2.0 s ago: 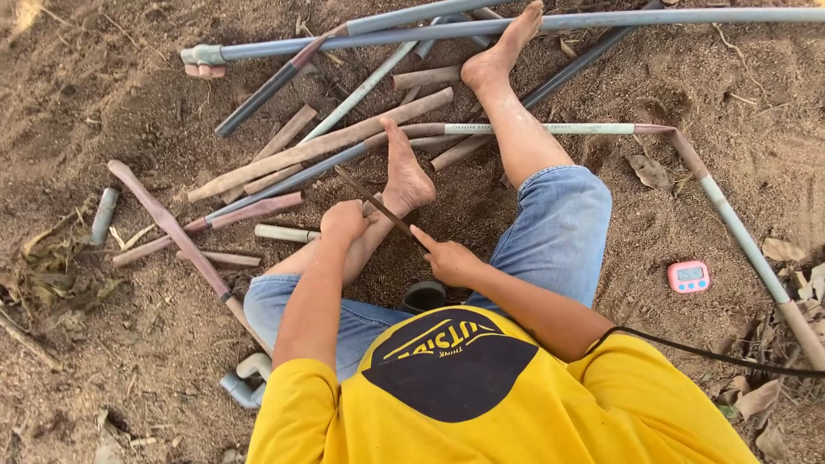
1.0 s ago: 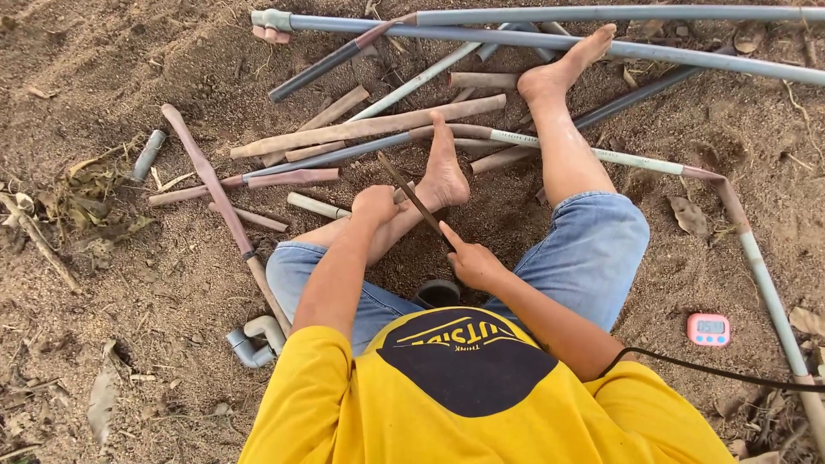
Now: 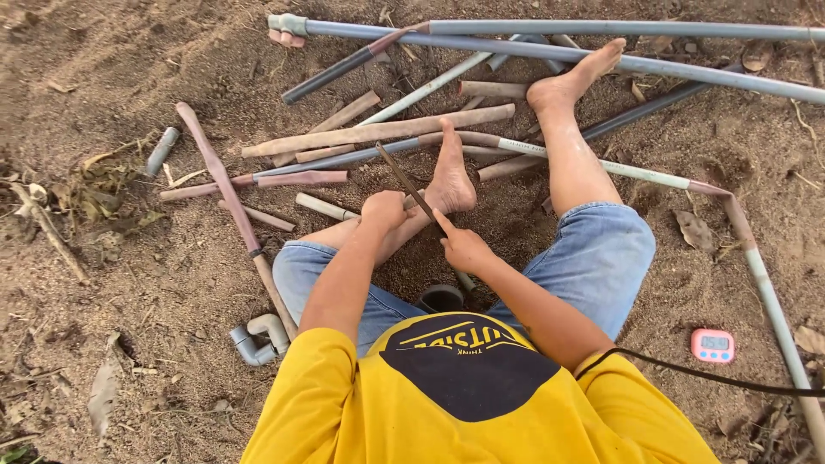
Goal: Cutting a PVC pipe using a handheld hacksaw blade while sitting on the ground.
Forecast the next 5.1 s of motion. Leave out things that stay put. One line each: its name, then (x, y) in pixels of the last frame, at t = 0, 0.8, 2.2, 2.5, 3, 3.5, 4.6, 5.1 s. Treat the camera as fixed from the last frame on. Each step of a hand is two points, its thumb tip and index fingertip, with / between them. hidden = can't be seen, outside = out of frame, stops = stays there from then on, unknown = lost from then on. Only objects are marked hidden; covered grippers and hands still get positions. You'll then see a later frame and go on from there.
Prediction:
dark metal blade with black handle: (414, 193) (412, 198) (421, 207) (414, 187) (415, 185) (423, 199) (438, 206) (439, 206)
right hand: (446, 238)/(438, 212) (444, 242)/(435, 216) (461, 266)/(448, 234) (447, 247)/(432, 213) (449, 241)/(436, 208) (457, 248)/(445, 220) (468, 255)/(459, 219) (468, 254)/(464, 219)

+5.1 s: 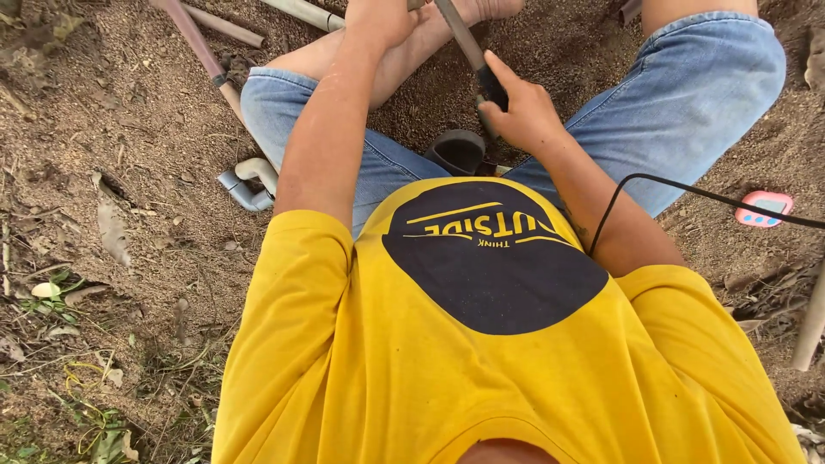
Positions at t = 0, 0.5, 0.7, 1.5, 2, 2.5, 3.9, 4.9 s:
dark metal blade with black handle: (455, 26) (463, 18) (454, 21) (452, 18) (447, 14) (445, 8) (450, 25) (447, 14)
right hand: (489, 106)/(490, 50) (490, 76)/(479, 41) (488, 86)/(480, 43) (486, 96)/(481, 42) (485, 93)/(479, 40) (477, 80)/(468, 23) (493, 110)/(488, 58) (489, 93)/(477, 38)

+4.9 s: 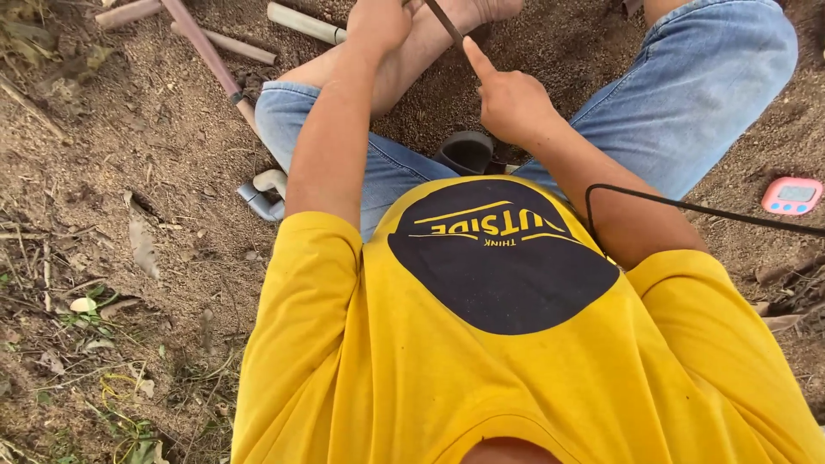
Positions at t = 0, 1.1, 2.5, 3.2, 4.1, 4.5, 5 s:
dark metal blade with black handle: (442, 18) (448, 40) outside (423, 10) (414, 0) (431, 26) (429, 25)
short gray PVC pipe piece: hidden outside outside outside (411, 3) (412, 4) outside
left hand: (405, 1)/(406, 3) (409, 21)/(395, 18) outside (392, 2)/(378, 6) (405, 23)/(397, 20) (403, 24)/(397, 21) (403, 17)/(393, 17)
right hand: (489, 93)/(474, 39) (493, 128)/(494, 75) (465, 72)/(445, 9) (465, 90)/(454, 34) (467, 76)/(454, 33) (482, 102)/(469, 58) (477, 102)/(465, 59)

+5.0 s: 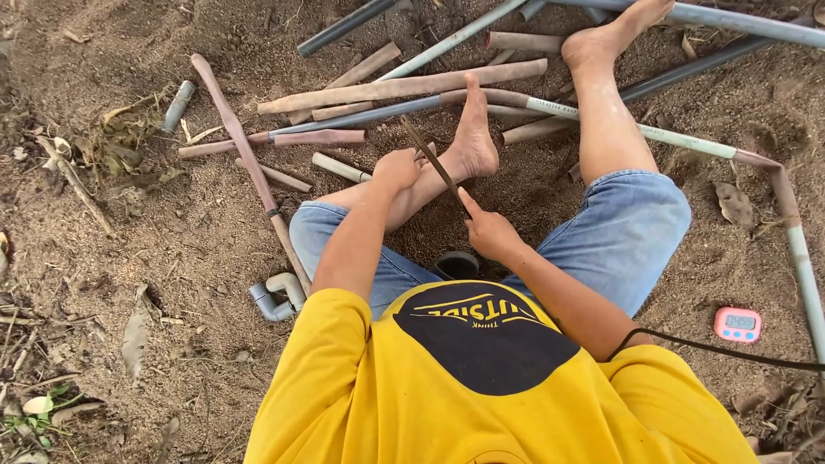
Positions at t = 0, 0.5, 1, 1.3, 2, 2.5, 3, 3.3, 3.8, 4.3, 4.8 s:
dark metal blade with black handle: (438, 168) (434, 174) (425, 167) (430, 174) (429, 168) (429, 171) (427, 167) (422, 157) (431, 163) (437, 172) (432, 173)
short gray PVC pipe piece: (424, 152) (418, 161) (412, 167) (413, 166) (418, 169) (415, 165) (415, 161) (417, 162) (423, 161) (422, 160) (417, 161)
left hand: (419, 163)/(411, 164) (420, 172)/(407, 175) (415, 182)/(397, 178) (418, 180)/(399, 177) (421, 181)/(404, 178) (416, 176)/(403, 173) stops
right hand: (472, 219)/(463, 190) (461, 221)/(448, 189) (449, 208)/(440, 181) (463, 230)/(452, 198) (458, 216)/(449, 182) (464, 221)/(454, 191) (465, 220)/(453, 189) (457, 205)/(446, 175) (470, 215)/(459, 185) (475, 224)/(465, 193) (465, 223)/(455, 188)

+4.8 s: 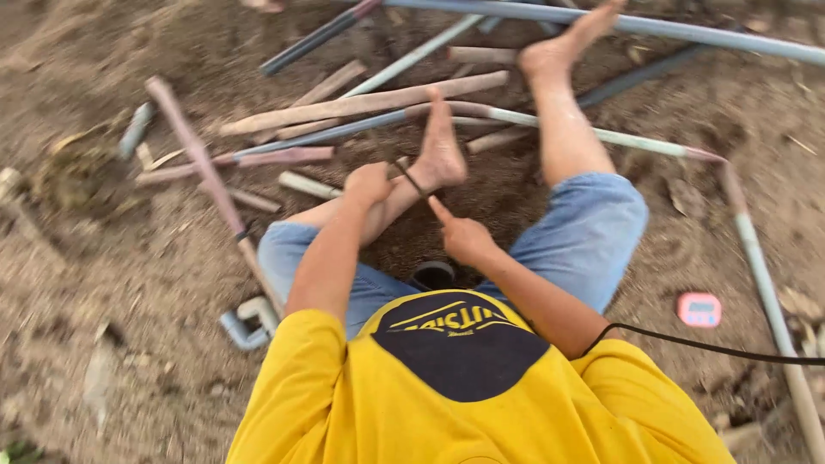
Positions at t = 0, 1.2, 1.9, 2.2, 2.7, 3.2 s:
dark metal blade with black handle: (412, 182) (407, 178) (402, 171) (408, 175) (400, 161) (397, 159)
right hand: (448, 229)/(435, 195) (442, 223)/(430, 194) (440, 213)/(427, 187) (447, 228)/(433, 199) (439, 214)/(427, 185) (436, 208)/(424, 178)

